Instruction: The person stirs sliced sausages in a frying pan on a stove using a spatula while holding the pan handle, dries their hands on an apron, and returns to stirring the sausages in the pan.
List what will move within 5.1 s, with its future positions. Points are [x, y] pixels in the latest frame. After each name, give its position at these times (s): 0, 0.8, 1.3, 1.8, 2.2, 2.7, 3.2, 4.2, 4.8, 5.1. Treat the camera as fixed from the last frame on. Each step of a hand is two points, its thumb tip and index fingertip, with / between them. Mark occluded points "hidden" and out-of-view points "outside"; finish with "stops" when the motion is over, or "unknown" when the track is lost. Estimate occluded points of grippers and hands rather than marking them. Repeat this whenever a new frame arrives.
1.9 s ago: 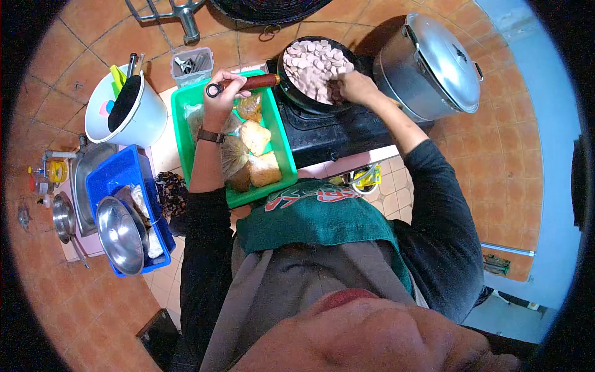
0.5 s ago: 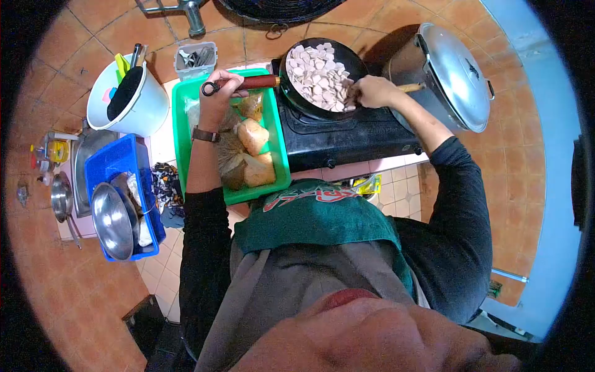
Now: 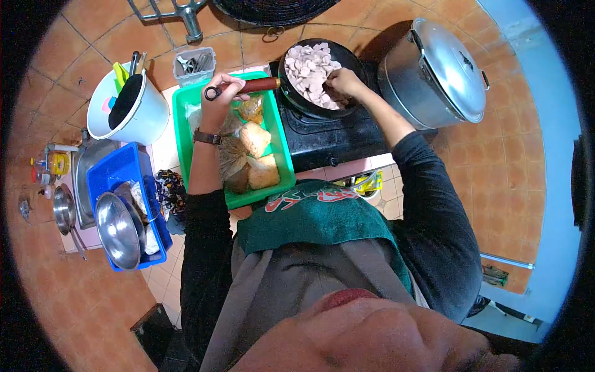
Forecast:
black spatula with wooden handle: [340, 86] [386, 84] [330, 84] [355, 78] [354, 88] [377, 71] [372, 71] [375, 61] [356, 94] [344, 81]
sliced sausages: [311, 73] [320, 74] [319, 63] [318, 75] [316, 71] [320, 75] [315, 77] [320, 81] [312, 75] [314, 73]
right hand: [328, 81]/[331, 80] [372, 93]/[375, 91] [317, 81]/[320, 80] [351, 75]/[354, 84] [340, 86]/[341, 84] [362, 72]/[360, 67] [359, 76]/[353, 66] [363, 62]/[364, 60] [333, 97]/[333, 95] [337, 80]/[337, 85]

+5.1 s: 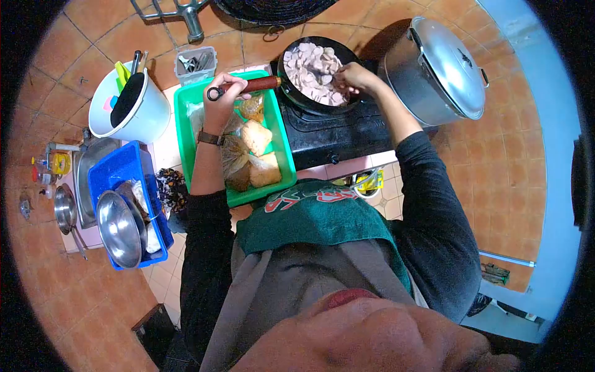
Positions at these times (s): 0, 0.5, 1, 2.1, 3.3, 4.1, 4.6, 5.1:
black spatula with wooden handle: [344, 79] [386, 74] [338, 90] [365, 86] [379, 79] [350, 81] [371, 89] [336, 79]
right hand: [337, 78]/[337, 84] [370, 78]/[372, 77] [313, 88]/[313, 85] [347, 82]/[344, 76] [364, 86]/[365, 83] [340, 75]/[345, 83] [348, 101]/[350, 98] [327, 78]/[330, 79]

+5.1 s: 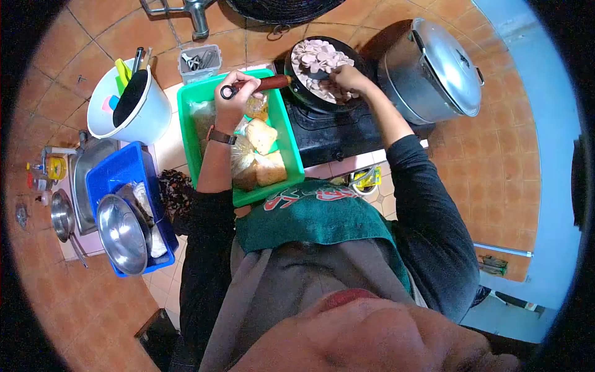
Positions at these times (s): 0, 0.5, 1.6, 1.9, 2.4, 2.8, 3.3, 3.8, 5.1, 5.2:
black spatula with wooden handle: [340, 78] [376, 66] [350, 75] [375, 77] [383, 88] [364, 92] [354, 71] [362, 83] [378, 86] [370, 92]
right hand: [332, 77]/[334, 78] [364, 60]/[367, 63] [337, 73]/[331, 69] [359, 79]/[356, 73] [367, 94]/[361, 90] [341, 94]/[339, 90] [345, 67]/[346, 73] [348, 82]/[347, 78] [361, 96]/[359, 91] [348, 98]/[343, 93]

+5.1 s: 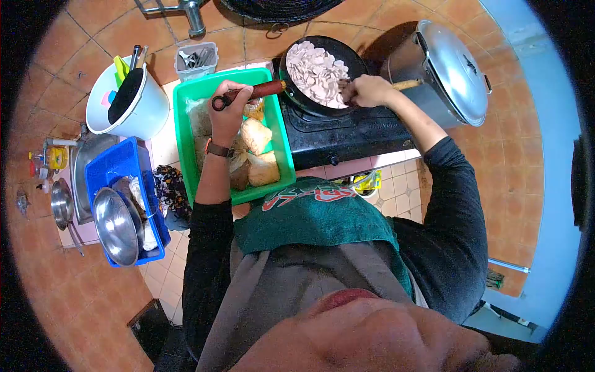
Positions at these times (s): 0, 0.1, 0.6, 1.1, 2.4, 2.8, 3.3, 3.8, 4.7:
black spatula with wooden handle: [377, 89] [367, 96] [347, 78] [364, 93] [367, 98] [345, 74] [388, 64] [369, 70] [341, 84]
right hand: [359, 99]/[357, 94] [344, 102]/[339, 96] [338, 73]/[341, 79] [338, 98]/[341, 100] [343, 99]/[344, 91] [329, 71]/[331, 69] [370, 64]/[369, 63] [351, 70]/[345, 66] [328, 80]/[329, 82]

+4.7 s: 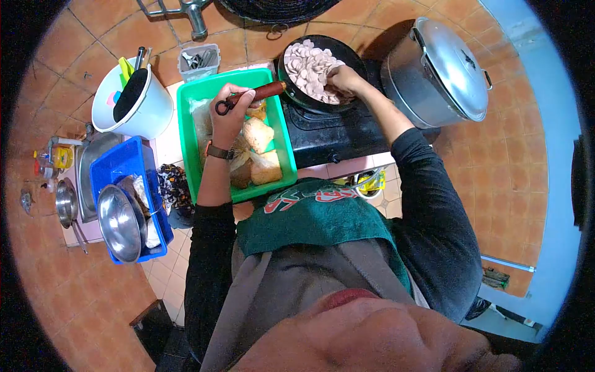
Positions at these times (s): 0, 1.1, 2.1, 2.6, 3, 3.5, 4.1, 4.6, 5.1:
black spatula with wooden handle: [340, 82] [327, 80] [357, 83] [372, 75] [377, 78] [373, 86] [340, 79] [362, 66] [341, 78]
sliced sausages: [311, 69] [318, 59] [316, 68] stops
right hand: [328, 79]/[329, 81] [316, 79]/[316, 78] [340, 81]/[342, 78] [355, 73]/[358, 73] [355, 81]/[361, 77] [350, 97]/[345, 92] [330, 78]/[331, 77] [351, 64]/[356, 70] [353, 86]/[351, 81]

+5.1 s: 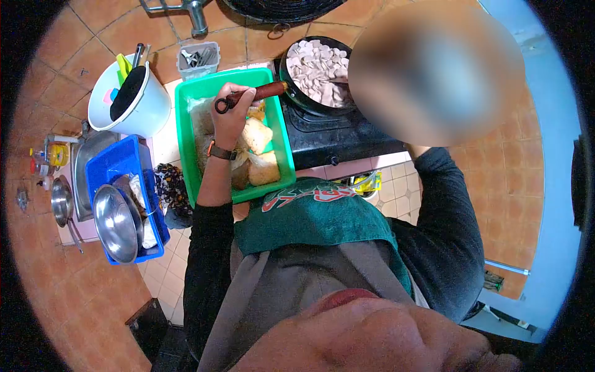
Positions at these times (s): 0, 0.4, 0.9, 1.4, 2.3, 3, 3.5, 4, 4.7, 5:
black spatula with wooden handle: [342, 81] [334, 47] [339, 72] [337, 70] [334, 66] [331, 65] [329, 65] hidden hidden hidden
sliced sausages: [318, 72] [315, 78] [315, 71] [313, 71] [313, 71] [310, 61] [309, 70] stops
left hand: [252, 90]/[247, 92] [253, 89]/[248, 90] [249, 90]/[245, 91] [243, 83]/[241, 85] [245, 84]/[243, 86] [245, 87]/[246, 86] [243, 86]/[244, 85] [242, 77]/[243, 78] stops
right hand: [354, 89]/[353, 84] [325, 44]/[323, 41] [354, 73]/[351, 67] [356, 93]/[356, 89] [347, 65]/[346, 62] [318, 92]/[312, 86] [349, 70]/[353, 69] [340, 89]/[338, 85] [341, 76]/[334, 70] [360, 61]/[360, 57]

